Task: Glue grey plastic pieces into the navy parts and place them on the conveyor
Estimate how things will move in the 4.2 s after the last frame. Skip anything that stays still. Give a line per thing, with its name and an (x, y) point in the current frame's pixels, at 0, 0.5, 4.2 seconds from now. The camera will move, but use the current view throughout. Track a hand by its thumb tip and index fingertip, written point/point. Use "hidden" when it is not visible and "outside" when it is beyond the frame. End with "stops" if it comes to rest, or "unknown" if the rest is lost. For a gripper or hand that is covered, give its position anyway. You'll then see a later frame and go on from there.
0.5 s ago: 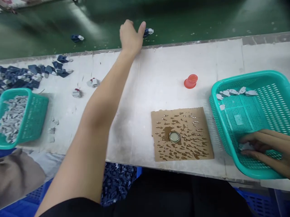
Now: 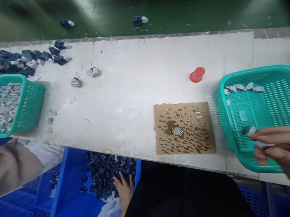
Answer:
navy plastic part: hidden (121, 191) (129, 37)
left hand: (132, 172)/(123, 173) (130, 187)/(123, 189) (131, 184)/(125, 188)

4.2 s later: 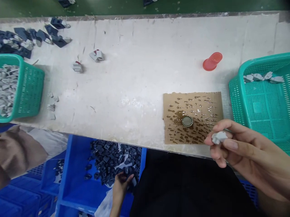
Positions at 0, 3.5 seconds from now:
grey plastic piece: (219, 137) outside
navy plastic part: (127, 174) outside
left hand: (134, 172)/(128, 176) (137, 163)/(134, 155)
right hand: (218, 139)/(212, 133) (284, 139)/(279, 131)

